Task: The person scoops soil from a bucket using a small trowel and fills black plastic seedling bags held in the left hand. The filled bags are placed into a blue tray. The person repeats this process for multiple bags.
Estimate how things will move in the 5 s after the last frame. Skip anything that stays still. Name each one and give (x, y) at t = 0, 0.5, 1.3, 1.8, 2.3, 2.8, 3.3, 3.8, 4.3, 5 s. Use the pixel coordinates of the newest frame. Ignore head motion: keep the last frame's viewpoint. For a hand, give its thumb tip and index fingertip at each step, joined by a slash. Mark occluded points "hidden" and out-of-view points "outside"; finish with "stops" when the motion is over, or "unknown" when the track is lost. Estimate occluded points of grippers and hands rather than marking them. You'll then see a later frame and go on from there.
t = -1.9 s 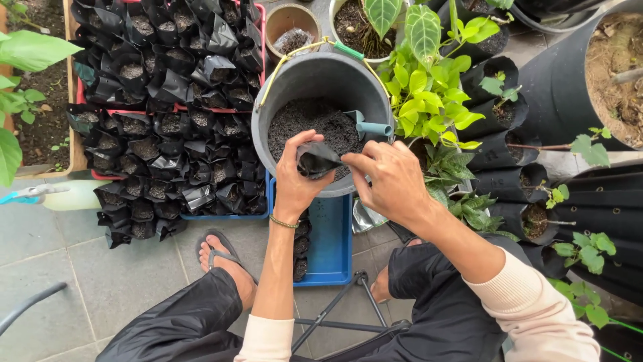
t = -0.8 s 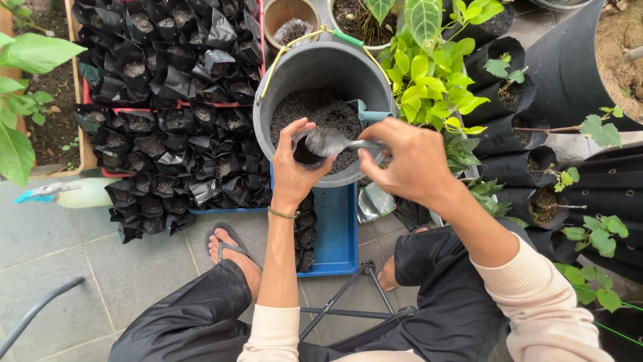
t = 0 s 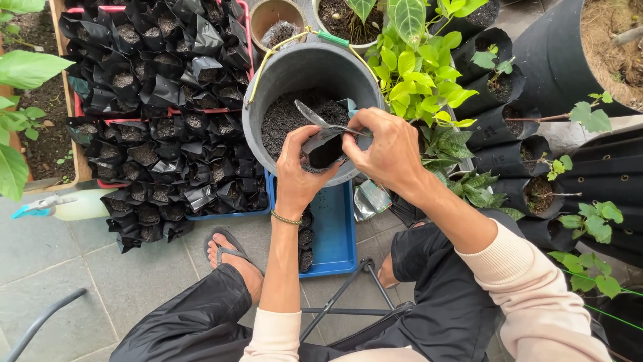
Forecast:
small black plastic seedling bag: (323, 150) (324, 150) (335, 161) (300, 151) (316, 152) (256, 152) (243, 154) (253, 151) (296, 150) (310, 156)
metal spoon with teal handle: (327, 123) (327, 119) (312, 138) (345, 151) (335, 155) (342, 130) (329, 144) (340, 139) (362, 128) (344, 140)
left hand: (341, 159)/(318, 128) (350, 161)/(322, 125) (353, 171)/(335, 131) (315, 159)/(297, 123) (332, 162)/(313, 125) (280, 148)/(253, 124) (274, 154)/(241, 129) (283, 148)/(235, 113) (317, 155)/(284, 118) (332, 163)/(305, 127)
right hand: (348, 135)/(350, 133) (345, 136)/(348, 133) (336, 145)/(337, 137) (362, 154)/(361, 151) (349, 160)/(344, 159) (358, 137)/(353, 131) (335, 149)/(334, 148) (348, 140)/(347, 137) (375, 132)/(374, 127) (357, 145)/(353, 141)

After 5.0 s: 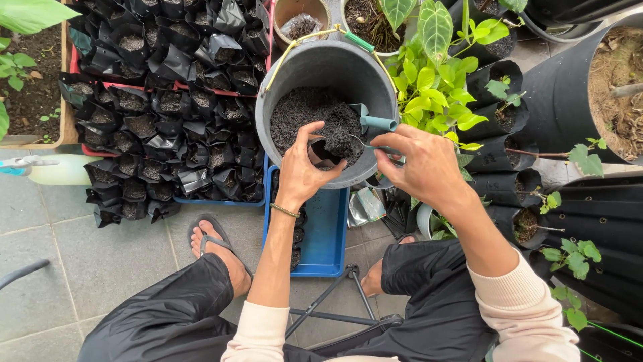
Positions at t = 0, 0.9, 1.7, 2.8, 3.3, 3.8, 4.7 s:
small black plastic seedling bag: (323, 155) (330, 155) (331, 155) (340, 149) (339, 156) (331, 152) (328, 154)
metal spoon with teal handle: (364, 144) (359, 152) (351, 161) (359, 116) (346, 125) (370, 132) (354, 166)
left hand: (345, 165)/(323, 124) (346, 164)/(331, 121) (345, 163)/(330, 119) (353, 163)/(338, 117) (365, 166)/(345, 129) (349, 160)/(335, 125) (346, 165)/(332, 123)
right hand: (376, 150)/(372, 146) (381, 157)/(373, 155) (367, 166)/(359, 160) (357, 149)/(368, 154) (363, 152)/(367, 152) (391, 138)/(387, 131) (366, 163)/(362, 163)

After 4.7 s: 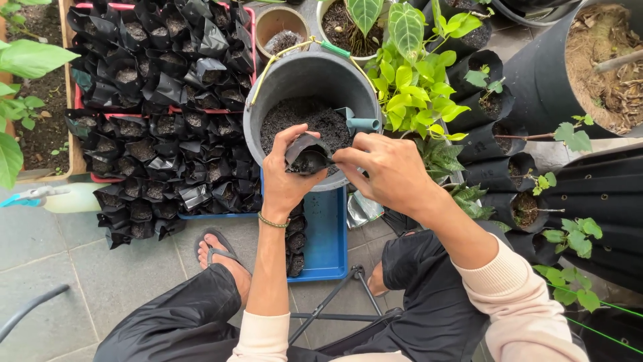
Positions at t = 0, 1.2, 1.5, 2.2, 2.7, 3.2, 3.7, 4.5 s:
small black plastic seedling bag: (306, 156) (329, 154) (327, 161) (315, 156) (308, 153) (313, 156) (324, 159) (263, 149)
metal spoon with teal handle: (330, 164) (330, 121) (323, 128) (347, 128) (341, 165) (360, 168) (341, 158) (340, 141)
left hand: (326, 164)/(306, 126) (350, 169)/(325, 123) (356, 177)/(331, 135) (343, 167)/(314, 128) (323, 157)/(306, 129) (319, 158)/(310, 126) (345, 164)/(322, 129) (290, 153)/(259, 122)
right hand: (340, 160)/(337, 160) (348, 141)/(352, 137) (344, 142)/(346, 138) (360, 137)/(353, 127) (356, 170)/(354, 168) (376, 169)/(374, 172) (352, 159)/(350, 159) (352, 145)/(347, 141)

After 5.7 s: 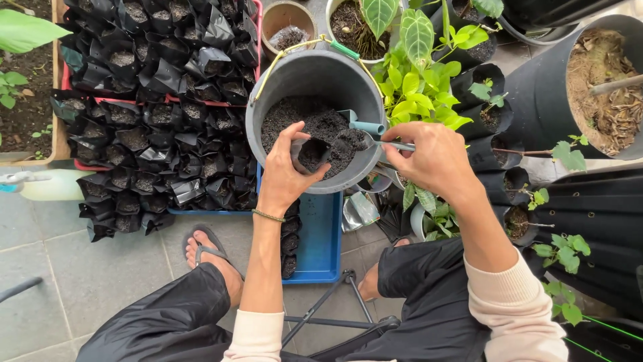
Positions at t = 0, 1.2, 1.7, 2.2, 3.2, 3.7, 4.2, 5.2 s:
small black plastic seedling bag: (311, 155) (329, 154) (333, 150) (341, 142) (321, 151) (331, 159) (332, 159) (325, 157)
metal spoon with teal handle: (372, 142) (352, 119) (344, 126) (362, 108) (359, 141) (351, 148) (352, 158) (345, 159)
left hand: (329, 167)/(304, 125) (351, 162)/(319, 115) (350, 160)/(319, 115) (331, 159)/(303, 128) (341, 163)/(317, 127) (347, 169)/(334, 126) (350, 172)/(336, 128) (347, 167)/(332, 126)
right hand: (387, 147)/(384, 142) (345, 151)/(359, 149) (339, 157)/(349, 156) (367, 135)/(368, 142) (378, 142)/(371, 138) (371, 152)/(365, 149) (365, 163)/(361, 160) (355, 160)/(351, 157)

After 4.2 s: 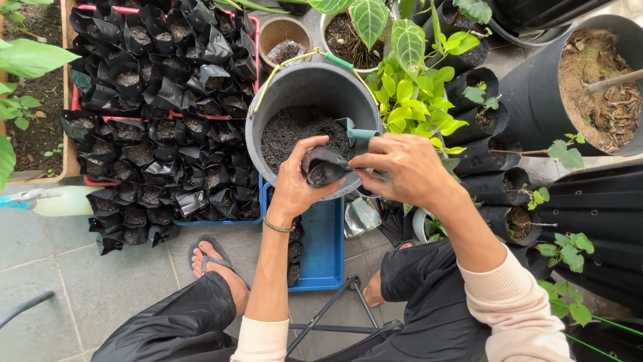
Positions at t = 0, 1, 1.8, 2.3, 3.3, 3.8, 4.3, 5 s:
small black plastic seedling bag: (325, 167) (318, 166) (333, 160) (336, 175) (315, 168) stops
metal spoon with teal handle: (344, 166) (337, 167) (340, 129) (330, 142) (360, 163) (339, 165) (330, 169) (348, 159)
left hand: (343, 179)/(328, 137) (340, 174)/(324, 136) (349, 174)/(328, 131) (355, 181)/(341, 144) (336, 172)/(315, 136) (339, 170)/(316, 133) (334, 175)/(312, 132) (340, 175)/(319, 138)
right hand: (357, 170)/(353, 167) (347, 167)/(343, 165) (349, 151)/(357, 153) (350, 155)/(351, 150) (375, 167)/(368, 159) (350, 175)/(348, 169) (344, 173)/(339, 170) (365, 166)/(359, 160)

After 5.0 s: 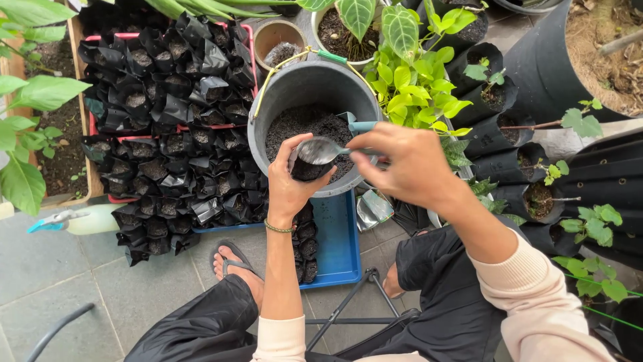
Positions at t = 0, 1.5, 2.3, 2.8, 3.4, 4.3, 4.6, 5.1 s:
small black plastic seedling bag: (310, 163) (283, 159) (306, 156) (303, 157) (309, 160) stops
metal spoon with teal handle: (338, 151) (345, 135) (316, 151) (332, 144) (326, 151) (324, 164) (328, 167) (327, 157)
left hand: (335, 168)/(311, 133) (304, 161)/(277, 135) (329, 165)/(304, 136) (327, 166)/(303, 133) (330, 165)/(308, 133) (331, 170)/(310, 136) (331, 172)/(314, 137) (330, 167)/(308, 138)
right hand: (355, 156)/(349, 150) (354, 140)/(351, 134) (334, 158)/(328, 153) (353, 146)/(347, 146) (343, 151)/(338, 148) (339, 165)/(333, 163) (342, 164)/(339, 164) (342, 159)/(337, 154)

